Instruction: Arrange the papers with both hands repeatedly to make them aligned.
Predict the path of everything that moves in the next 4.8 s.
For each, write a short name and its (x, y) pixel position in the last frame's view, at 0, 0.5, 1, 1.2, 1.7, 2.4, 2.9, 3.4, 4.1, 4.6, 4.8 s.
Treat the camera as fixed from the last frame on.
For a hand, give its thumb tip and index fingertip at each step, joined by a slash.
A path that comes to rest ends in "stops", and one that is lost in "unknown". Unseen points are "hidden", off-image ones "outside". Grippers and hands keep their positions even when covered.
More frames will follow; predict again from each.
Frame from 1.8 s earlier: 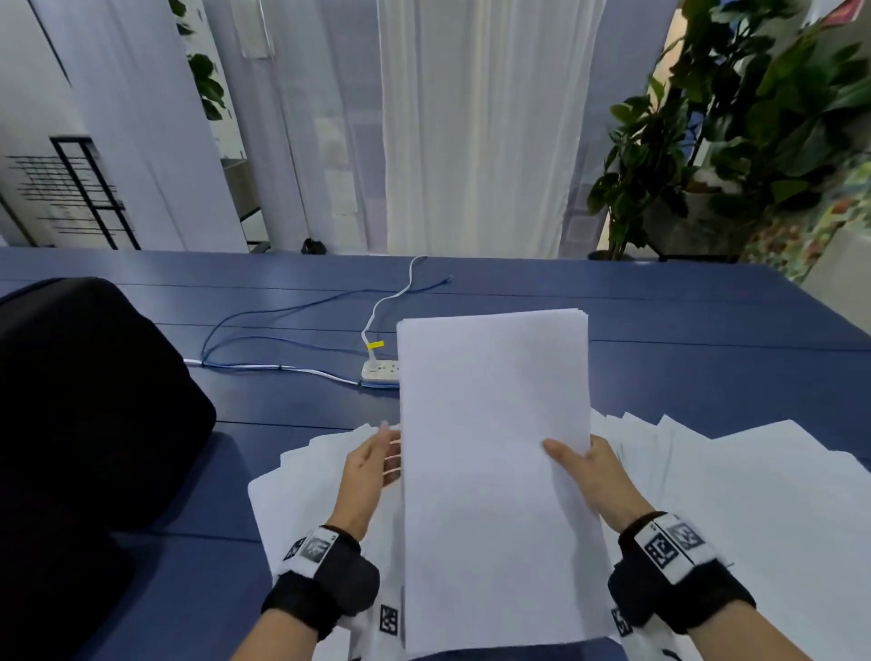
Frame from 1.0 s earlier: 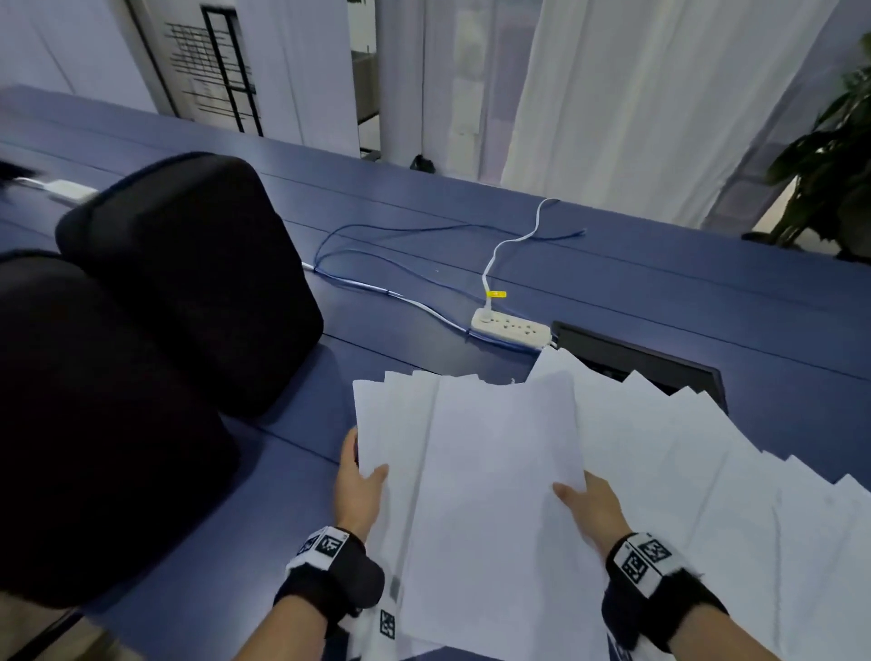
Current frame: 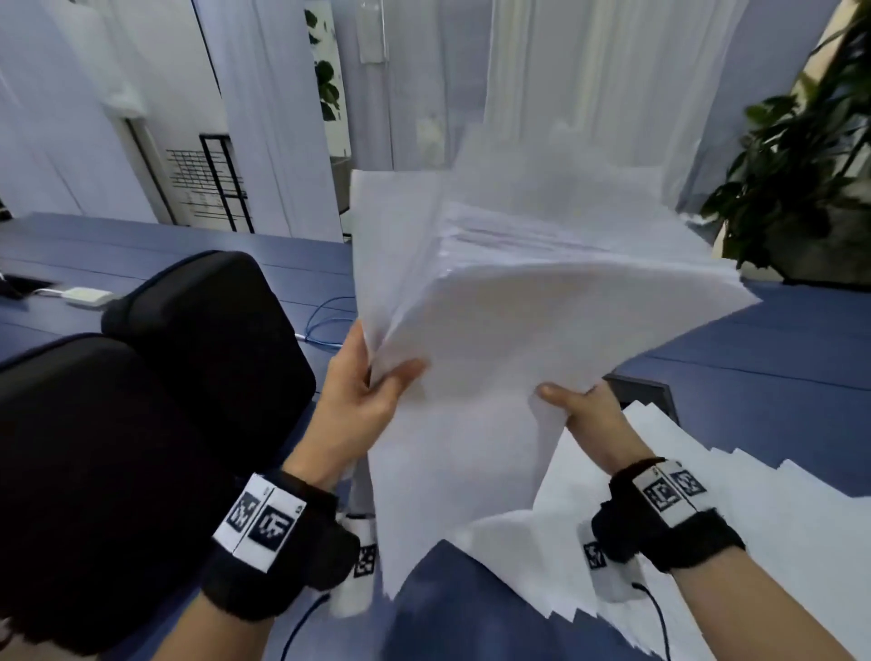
stack of white paper sheets: (490, 348) (537, 457) (559, 481) (558, 488) (560, 501) (660, 493) (620, 511) (547, 506) (540, 375) (557, 435) (571, 454)
left hand: (420, 364)/(407, 314) (481, 440)/(478, 428) (491, 394)/(480, 377) (499, 409)/(461, 358) (510, 465)/(493, 447) (517, 469)/(522, 472) (485, 451)/(475, 438) (506, 449)/(506, 464) (491, 401)/(482, 376) (485, 365)/(456, 339) (510, 396)/(480, 364)
right hand: (527, 391)/(535, 373) (577, 461)/(586, 447) (626, 424)/(641, 410) (622, 422)/(651, 395) (602, 506)/(612, 469) (709, 507)/(710, 500) (662, 514)/(667, 515) (598, 499)/(618, 478) (594, 434)/(590, 409) (612, 425)/(616, 408) (629, 439)/(638, 409)

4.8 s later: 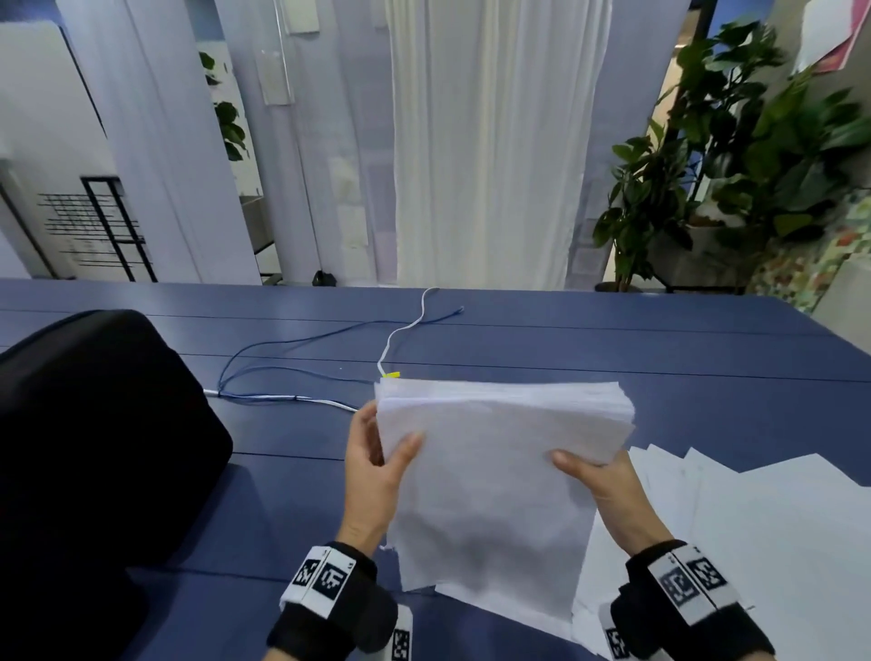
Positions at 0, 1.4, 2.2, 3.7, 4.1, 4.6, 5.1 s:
stack of white paper sheets: (494, 484) (516, 517) (477, 503) (510, 423) (514, 455) (551, 508) (635, 539)
left hand: (429, 435)/(399, 405) (416, 500)/(404, 479) (402, 482)/(355, 454) (439, 393)/(420, 364) (456, 432)/(450, 406) (488, 492)/(488, 477) (474, 510)/(451, 495)
right hand: (544, 460)/(549, 429) (611, 519)/(619, 484) (494, 455)/(499, 457) (575, 383)/(571, 382) (563, 453)/(561, 446) (607, 499)/(603, 489) (687, 545)/(685, 540)

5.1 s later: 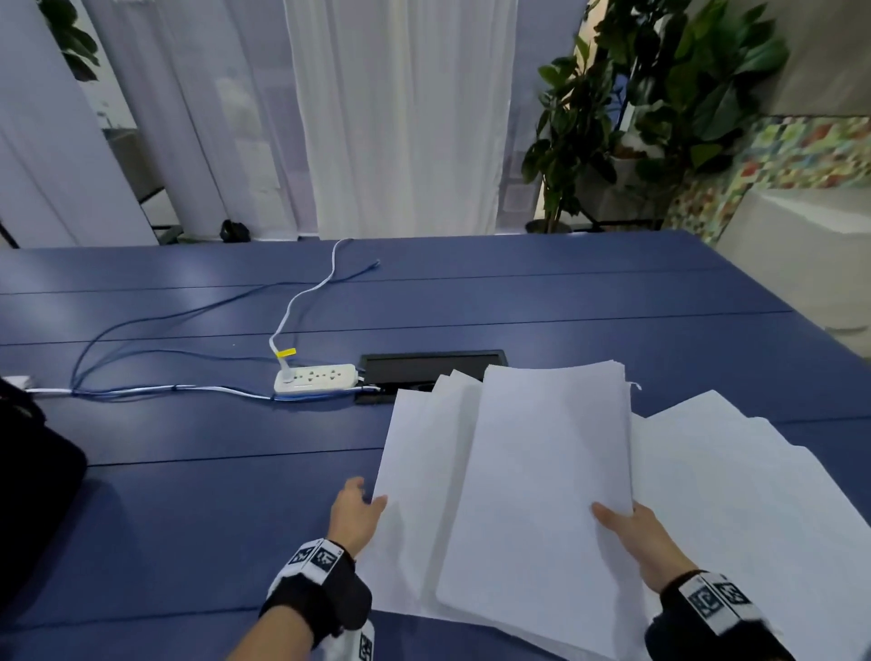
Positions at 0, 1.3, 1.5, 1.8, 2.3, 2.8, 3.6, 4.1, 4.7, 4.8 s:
stack of white paper sheets: (544, 504) (396, 436) (393, 401) (403, 463) (405, 497) (418, 428) (422, 505) (437, 485) (428, 500) (426, 482)
left hand: (382, 497)/(359, 481) (336, 455)/(341, 441) (344, 438)/(326, 423) (338, 460)/(314, 419) (324, 465)/(281, 425) (334, 388)/(281, 365) (374, 449)/(357, 424) (285, 469)/(288, 456) (322, 489)/(316, 475) (315, 478)/(309, 460)
right hand: (592, 507)/(592, 499) (463, 468)/(485, 418) (452, 431)/(449, 396) (453, 465)/(457, 442) (473, 477)/(464, 418) (475, 405)/(488, 391) (402, 424)/(414, 404) (572, 423)/(571, 403) (542, 479)/(545, 458) (545, 467)/(551, 441)

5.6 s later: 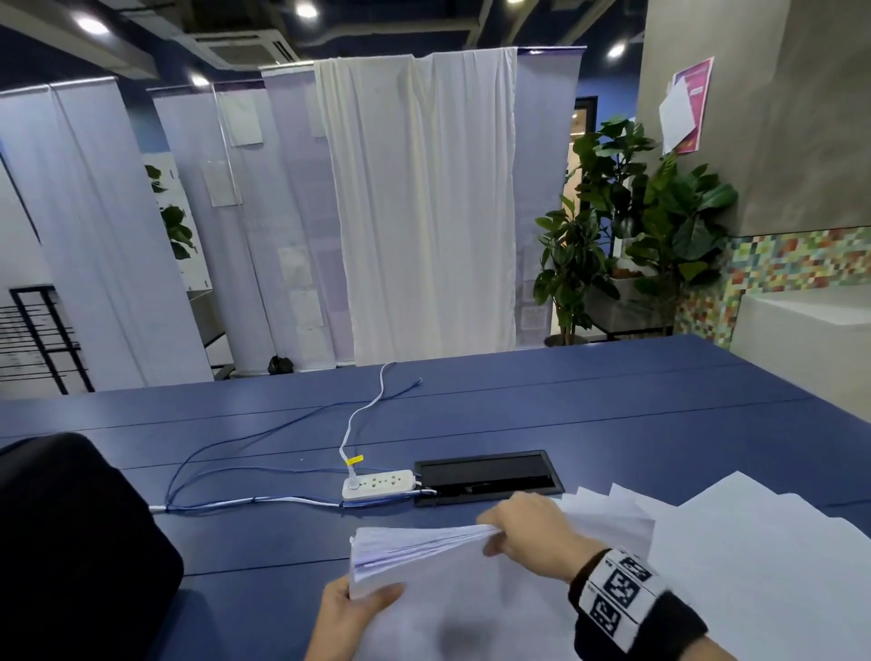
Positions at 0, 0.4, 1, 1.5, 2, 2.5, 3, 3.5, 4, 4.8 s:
stack of white paper sheets: (483, 593) (470, 517) (494, 537) (556, 550) outside outside (726, 638) (754, 450) (758, 511) (768, 534)
left hand: (407, 598)/(403, 583) (402, 476)/(397, 472) (452, 525)/(445, 515) (516, 537)/(511, 527) (637, 596)/(622, 586) (661, 600)/(629, 574) (679, 606)/(655, 580) (707, 464)/(707, 461) (700, 466)/(655, 436) (676, 475)/(675, 462)
right hand: (488, 540)/(489, 544) (523, 495)/(517, 486) (540, 530)/(539, 520) (610, 531)/(604, 525) outside/(870, 655) outside (785, 641)/(793, 636) (803, 494)/(805, 477) (816, 494)/(805, 478) (737, 462)/(723, 438)

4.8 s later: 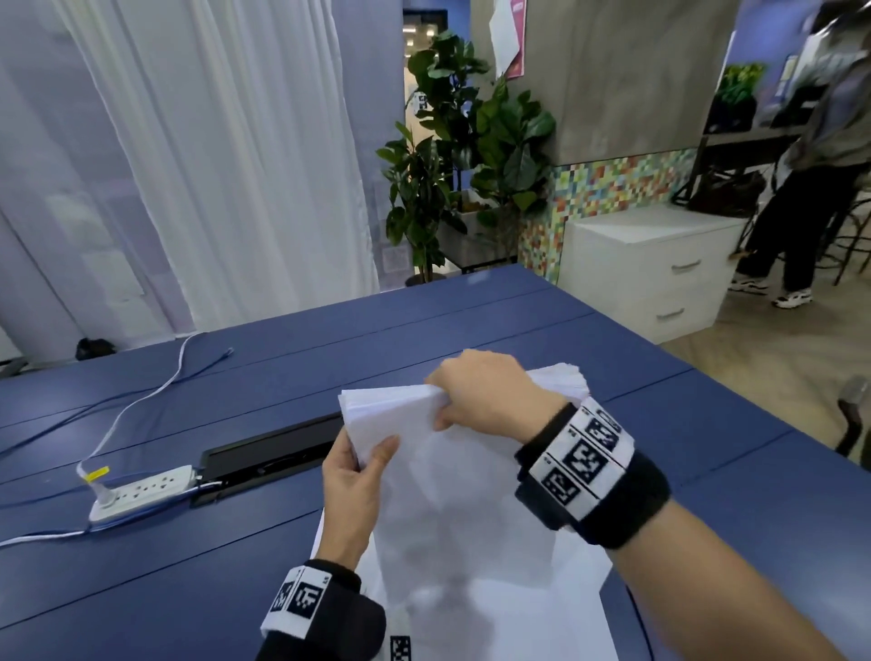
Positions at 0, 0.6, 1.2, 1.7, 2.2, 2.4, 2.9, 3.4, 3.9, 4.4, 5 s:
stack of white paper sheets: (463, 484) (456, 428) (453, 499) (436, 518) (402, 406) (421, 487) (449, 491) (512, 554) (491, 539) (476, 533) (408, 390)
left hand: (393, 438)/(387, 426) (332, 446)/(331, 444) (343, 495)/(335, 474) (348, 521)/(342, 511) (317, 423)/(298, 409) (349, 471)/(330, 445) (358, 497)/(353, 479) (408, 564)/(391, 542) (414, 522)/(397, 513) (434, 521)/(430, 503) (358, 438)/(339, 420)
right hand: (435, 417)/(431, 392) (566, 410)/(568, 402) (553, 460)/(557, 447) (457, 467)/(442, 472) (468, 421)/(467, 401) (469, 458)/(475, 429) (493, 451)/(490, 448) (555, 539)/(570, 532) (548, 511)/(560, 513) (514, 521)/(525, 511) (519, 370)/(487, 389)

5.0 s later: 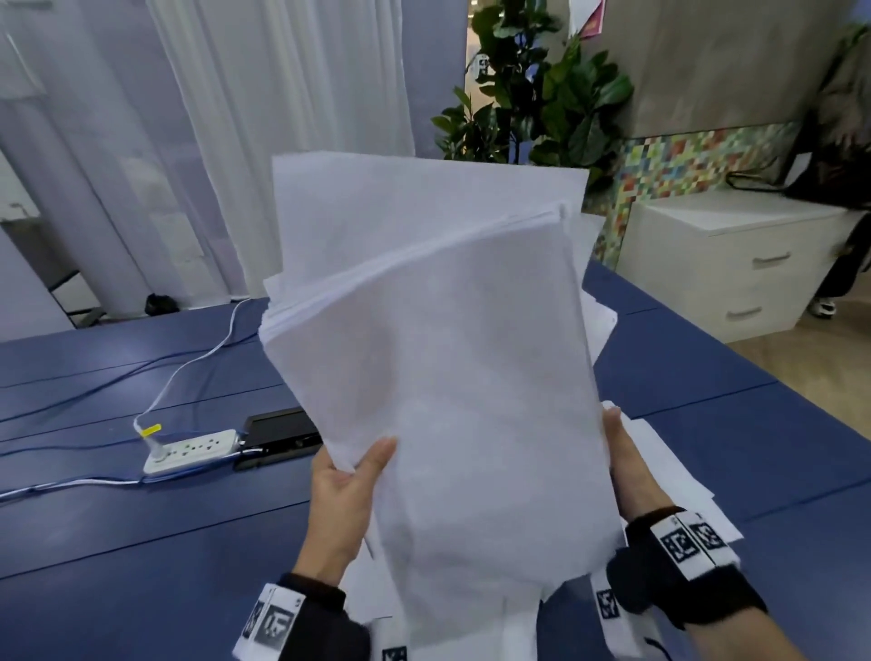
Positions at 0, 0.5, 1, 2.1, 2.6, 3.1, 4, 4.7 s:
stack of white paper sheets: (456, 388) (441, 468) (430, 474) (435, 510) (432, 516) (428, 517) (431, 529) (432, 460)
left hand: (399, 438)/(379, 414) (373, 486)/(362, 463) (357, 503)/(360, 490) (369, 541)/(352, 461) (363, 525)/(345, 459) (325, 484)/(263, 412) (320, 511)/(287, 419) (340, 428)/(317, 414)
right hand: (588, 379)/(543, 392) (530, 489)/(542, 440) (510, 489)/(510, 444) (494, 496)/(486, 435) (501, 506)/(490, 466) (498, 465)/(501, 406) (541, 489)/(505, 408) (503, 439)/(505, 439)

